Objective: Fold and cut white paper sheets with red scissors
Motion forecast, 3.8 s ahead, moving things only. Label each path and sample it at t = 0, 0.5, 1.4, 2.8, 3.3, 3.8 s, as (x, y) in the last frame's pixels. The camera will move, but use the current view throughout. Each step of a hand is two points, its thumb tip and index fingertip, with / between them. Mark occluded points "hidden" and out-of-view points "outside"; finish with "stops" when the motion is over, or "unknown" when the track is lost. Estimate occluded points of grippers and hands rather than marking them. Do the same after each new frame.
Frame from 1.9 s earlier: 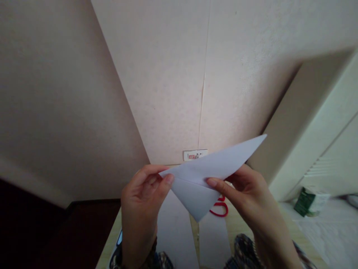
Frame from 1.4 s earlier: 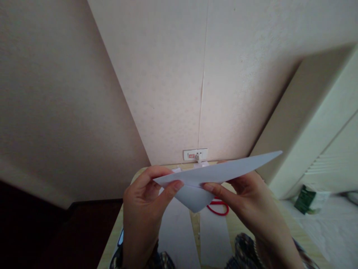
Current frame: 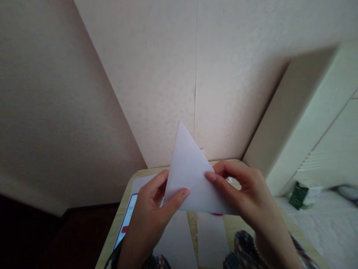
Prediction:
folded white paper: (190, 178) (186, 181) (178, 183) (200, 166) (204, 164) (208, 162)
left hand: (191, 185)/(187, 179) (189, 181)/(187, 183) (191, 189)/(183, 186) (195, 188)/(185, 176) (192, 190)/(182, 190) (180, 177)/(184, 190)
right hand: (205, 171)/(210, 187) (199, 173)/(208, 191) (197, 182)/(210, 199) (223, 161)/(225, 175) (224, 160)/(226, 173) (230, 161)/(231, 170)

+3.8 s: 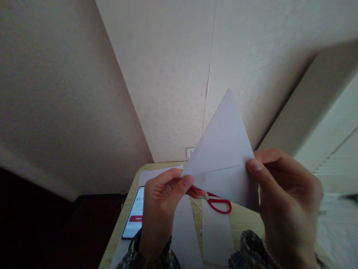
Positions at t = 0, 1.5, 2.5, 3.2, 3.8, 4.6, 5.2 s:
folded white paper: (224, 158) (191, 176) (210, 199) (216, 204) (208, 208) (205, 205) (200, 208)
left hand: (193, 172)/(198, 185) (179, 172)/(178, 176) (204, 191)/(207, 196) (206, 194)/(212, 194) (198, 184)/(201, 190) (194, 187)/(199, 196) (195, 185)/(197, 194)
right hand: (247, 159)/(249, 168) (210, 186)/(208, 168) (203, 180)/(212, 191) (205, 178)/(208, 188) (209, 183)/(216, 197) (200, 187)/(206, 197) (195, 191)/(199, 200)

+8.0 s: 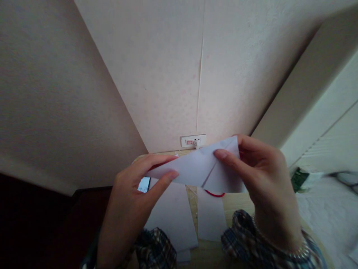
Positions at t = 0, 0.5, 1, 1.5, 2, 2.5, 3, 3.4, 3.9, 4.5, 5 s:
folded white paper: (206, 167) (204, 144) (185, 146) (196, 152) (198, 151) (196, 153) (177, 149) (186, 154) (197, 161) (206, 177) (207, 178)
left hand: (176, 169)/(177, 162) (200, 174)/(197, 170) (166, 159)/(166, 159) (170, 162)/(173, 158) (170, 160)/(166, 158) (167, 159)/(165, 157) (155, 160)/(138, 163) (164, 165)/(142, 173) (168, 169)/(149, 186) (177, 173)/(158, 191) (178, 173)/(156, 193)
right hand: (212, 150)/(218, 162) (231, 135)/(223, 135) (208, 152)/(210, 160) (202, 161)/(208, 170) (201, 162)/(206, 167) (199, 164)/(207, 170) (206, 158)/(219, 171) (202, 161)/(213, 170) (208, 158)/(214, 164) (209, 163)/(214, 166) (212, 158)/(219, 165)

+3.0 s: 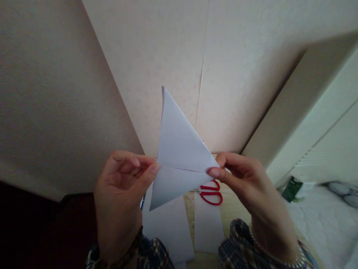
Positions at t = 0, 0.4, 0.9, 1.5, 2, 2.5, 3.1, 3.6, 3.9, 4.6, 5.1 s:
folded white paper: (178, 157) (187, 162) (197, 169) (206, 185) (206, 186) (206, 192) (208, 196) (210, 199) (203, 193) (186, 170) (170, 165)
left hand: (156, 166)/(140, 170) (165, 172)/(144, 180) (169, 176)/(150, 193) (177, 180)/(158, 199) (178, 181)/(156, 200) (181, 186)/(158, 203) (178, 187)/(161, 201) (183, 190)/(164, 203) (178, 185)/(156, 201) (166, 173)/(142, 194) (152, 169)/(126, 191)
right hand: (205, 167)/(217, 180) (201, 169)/(212, 179) (207, 167)/(213, 173) (209, 172)/(213, 175) (212, 167)/(218, 174) (217, 159)/(221, 164) (219, 157)/(229, 166) (228, 149)/(229, 157) (223, 152)/(220, 160) (204, 164)/(208, 181) (202, 167)/(207, 181)

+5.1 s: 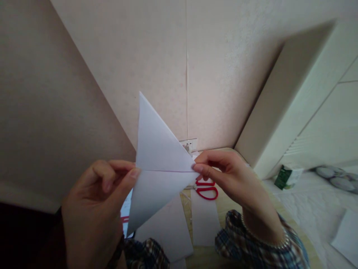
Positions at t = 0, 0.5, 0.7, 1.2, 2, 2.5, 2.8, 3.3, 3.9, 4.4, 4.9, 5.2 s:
folded white paper: (158, 166) (161, 163) (160, 167) (163, 170) (181, 179) (177, 178) (170, 174) (168, 159) (169, 159) (173, 168) (171, 185) (173, 186)
left hand: (140, 171)/(112, 197) (141, 168)/(119, 184) (150, 169)/(128, 170) (158, 172)/(137, 160) (167, 181)/(170, 188) (166, 181)/(166, 184) (157, 176)/(156, 177) (157, 168)/(154, 173) (160, 167)/(153, 168) (158, 165)/(148, 150) (174, 170)/(179, 174) (175, 170)/(180, 176)
right hand: (190, 166)/(196, 178) (189, 165)/(202, 181) (190, 164)/(204, 182) (186, 170)/(192, 181) (183, 197)/(182, 198) (194, 169)/(202, 176) (201, 159)/(206, 167) (197, 157)/(203, 174) (201, 151)/(204, 162) (196, 158)/(193, 170) (187, 169)/(186, 181) (194, 168)/(193, 181)

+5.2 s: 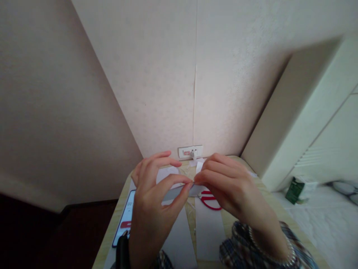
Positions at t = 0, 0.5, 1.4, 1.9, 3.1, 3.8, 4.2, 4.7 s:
folded white paper: (180, 192) (194, 178) (182, 190) (174, 184) (183, 187) (186, 188) (186, 191) (191, 190)
left hand: (182, 176)/(187, 183) (157, 175)/(160, 179) (174, 177)/(174, 172) (162, 163)/(156, 155) (172, 163)/(164, 154) (171, 166)/(167, 155) (171, 169)/(171, 163) (177, 174)/(175, 174)
right hand: (202, 175)/(199, 188) (228, 168)/(225, 176) (194, 171)/(199, 181) (195, 191)/(180, 157) (199, 201)/(187, 166) (202, 205)/(186, 169) (210, 198)/(194, 168) (216, 170)/(204, 158)

